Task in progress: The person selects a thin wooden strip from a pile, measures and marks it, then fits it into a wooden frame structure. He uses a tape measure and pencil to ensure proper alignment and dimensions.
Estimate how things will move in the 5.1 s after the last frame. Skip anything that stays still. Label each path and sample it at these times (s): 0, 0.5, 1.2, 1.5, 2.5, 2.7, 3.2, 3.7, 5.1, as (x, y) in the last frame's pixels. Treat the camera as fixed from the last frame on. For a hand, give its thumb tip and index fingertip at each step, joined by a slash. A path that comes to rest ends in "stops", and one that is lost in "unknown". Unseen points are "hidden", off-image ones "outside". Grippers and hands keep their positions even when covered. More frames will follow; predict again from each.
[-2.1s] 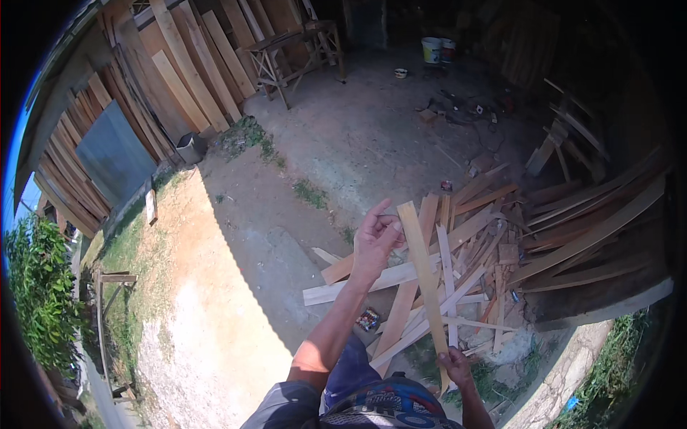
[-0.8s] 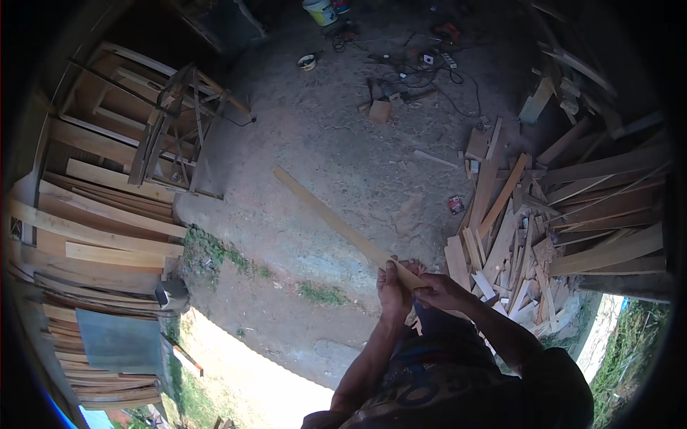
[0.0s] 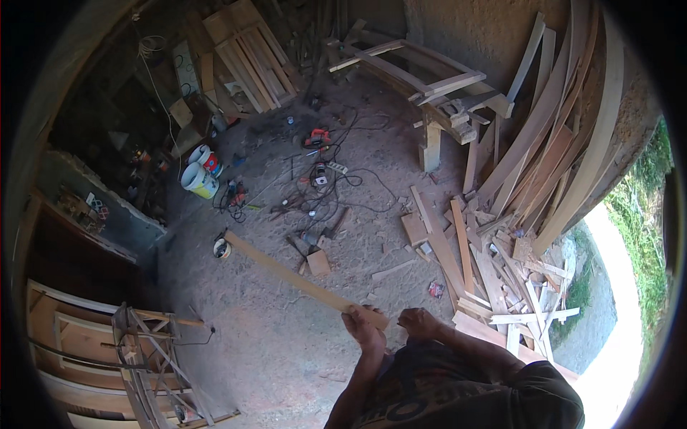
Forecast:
thin pale wooden strip: (304, 284) (291, 197) (319, 190) (314, 221) (305, 120) (348, 90) (389, 77) (400, 78) (381, 56)
green pencil: hidden hidden hidden hidden (368, 149) (381, 108) (406, 69) (416, 73) (414, 67)
left hand: (347, 310)/(349, 309) (319, 243)/(323, 248) (328, 210)/(331, 218) (332, 232)/(333, 240) (325, 147)/(327, 153) (339, 118)/(341, 123) (359, 93)/(360, 97) (369, 89)/(369, 93) (357, 46)/(361, 48)
right hand: (398, 328)/(398, 323) (429, 282)/(431, 278) (401, 222)/(404, 223) (388, 220)/(395, 219) (372, 152)/(370, 153) (377, 109)/(375, 114) (399, 67)/(399, 72) (410, 72)/(410, 75) (409, 66)/(408, 66)

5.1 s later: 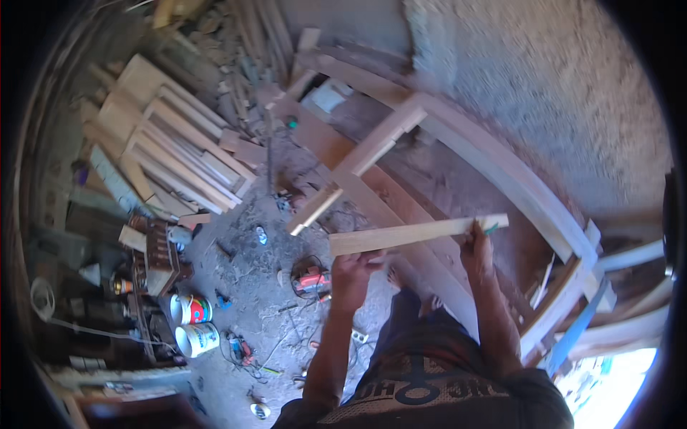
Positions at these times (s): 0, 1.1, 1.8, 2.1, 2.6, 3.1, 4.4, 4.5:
thin pale wooden strip: (419, 232) (349, 253) (443, 243) (445, 238) (449, 235) (450, 235) (463, 229) (464, 228)
green pencil: (488, 231) (441, 157) (497, 200) (499, 198) (499, 194) (498, 192) (458, 230) (452, 237)
left hand: (354, 250)/(363, 233) (365, 218)/(374, 210) (393, 295)/(393, 297) (396, 284)/(396, 287) (395, 283)/(395, 286) (399, 287)/(399, 292) (419, 275)/(413, 279) (419, 275)/(414, 279)
right hand: (476, 220)/(474, 222) (404, 172)/(389, 168) (483, 194)/(481, 200) (487, 192)/(483, 198) (487, 190)/(484, 196) (486, 190)/(483, 194) (446, 230)/(442, 241) (434, 248)/(435, 251)

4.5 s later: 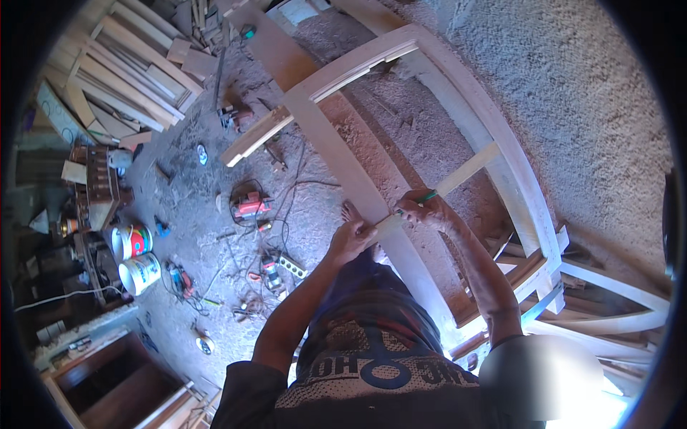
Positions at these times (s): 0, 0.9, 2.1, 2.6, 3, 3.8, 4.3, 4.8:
thin pale wooden strip: (438, 191) (438, 193) (430, 195) (388, 103) (452, 251) (471, 308) (473, 325) (476, 331)
green pencil: (423, 199) (414, 206) (448, 198) (384, 234) (448, 326) (446, 394) (443, 420) hidden
hand saw: (540, 307) (540, 307) (540, 307) (540, 307) (540, 307) (510, 341) (481, 414) outside
left hand: (375, 230)/(367, 231) (378, 229)/(372, 230) (366, 236)/(360, 235) (378, 215)/(381, 205) (430, 275)/(464, 277) (467, 318)/(481, 304) (467, 332)/(478, 320) (468, 353)/(480, 351)
right hand: (399, 207)/(398, 210) (403, 217)/(406, 215) (429, 189)/(422, 199) (381, 243)/(384, 234) (435, 334)/(430, 323) (463, 347)/(482, 343) (447, 410)/(458, 404) (408, 421)/outside

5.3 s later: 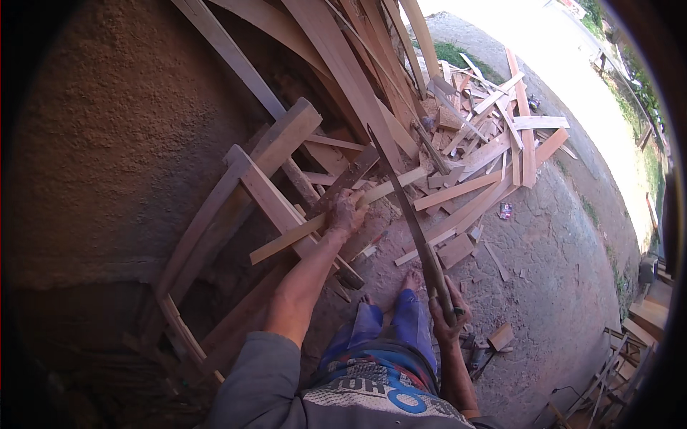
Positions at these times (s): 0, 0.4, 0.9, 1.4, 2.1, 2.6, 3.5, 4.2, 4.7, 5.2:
thin pale wooden strip: (340, 211) (337, 205) (337, 206) (337, 207) (336, 207) (337, 207) (337, 206) (311, 221) (276, 231) (169, 281)
hand saw: (416, 234) (404, 239) (401, 235) (399, 232) (394, 217) (392, 217) (408, 242) (423, 256) (387, 184) (313, 181)
left hand: (367, 208)/(363, 192) (365, 194)/(360, 187) (358, 189)/(355, 185) (357, 191)/(356, 188) (355, 193)/(356, 187) (356, 194)/(357, 189) (359, 191)/(359, 187) (364, 187)/(364, 186) (344, 206)/(348, 196) (149, 281)/(141, 276)
right hand: (432, 299)/(446, 276) (418, 294)/(429, 271) (422, 294)/(431, 272) (424, 294)/(433, 271) (415, 274)/(422, 253) (412, 268)/(419, 246) (430, 295)/(438, 275) (454, 322)/(464, 300) (409, 272)/(404, 269) (352, 241)/(341, 237)

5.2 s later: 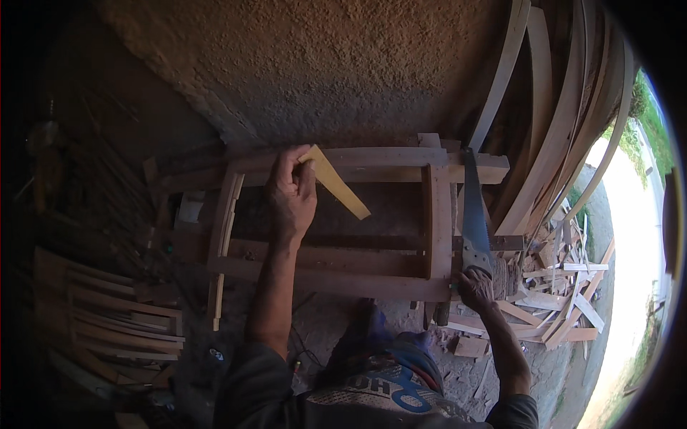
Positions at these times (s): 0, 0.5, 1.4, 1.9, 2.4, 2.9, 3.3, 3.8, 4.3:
thin pale wooden strip: (337, 187) (330, 208) (332, 221) (336, 213) (328, 221) (337, 217) (330, 217) (324, 218) (323, 217)
green pencil: hidden hidden (351, 233) (357, 229) (341, 235) (354, 236) (344, 237) (334, 239) (332, 240)
left hand: (311, 164)/(309, 150) (293, 250)/(293, 246) (320, 271)/(321, 270) (315, 274)/(317, 274) (311, 263)/(312, 260) (332, 272)/(334, 268) (330, 271)/(330, 269) (311, 268)/(312, 265) (309, 265)/(311, 263)
right hand: (461, 286)/(458, 277) (470, 295)/(462, 283) (339, 236)/(344, 241) (344, 231)/(347, 235) (332, 238)/(335, 241) (345, 238)/(349, 239) (336, 242)/(338, 242) (325, 243)/(328, 245) (323, 241)/(328, 245)

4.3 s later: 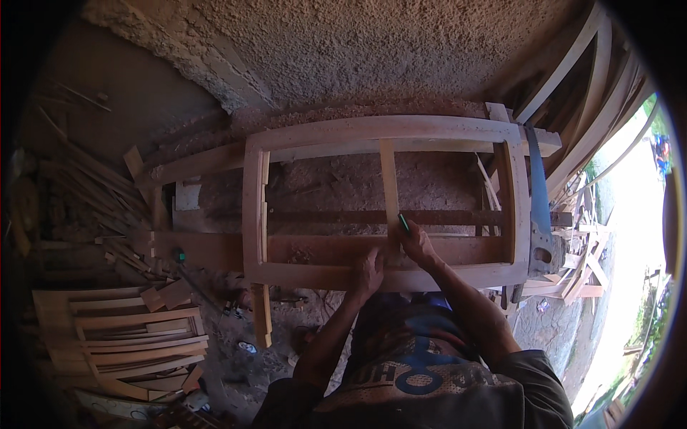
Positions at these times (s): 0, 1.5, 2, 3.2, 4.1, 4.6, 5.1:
thin pale wooden strip: (391, 197) (335, 270) (400, 207) (403, 198) stops
green pencil: (405, 224) (384, 283) (411, 242) (414, 231) (418, 231) (418, 228) (446, 230)
left hand: (381, 256)/(380, 251) (333, 266)/(318, 257) (382, 268)/(375, 257) (385, 274)/(384, 261) (388, 278)/(384, 261) (387, 277)/(383, 261) (391, 266)/(386, 260)
right hand: (397, 227)/(398, 229) (387, 294)/(383, 289) (405, 253)/(405, 245) (409, 242)/(410, 235) (412, 241)/(411, 234) (411, 240)/(412, 234) (436, 235)/(428, 234)

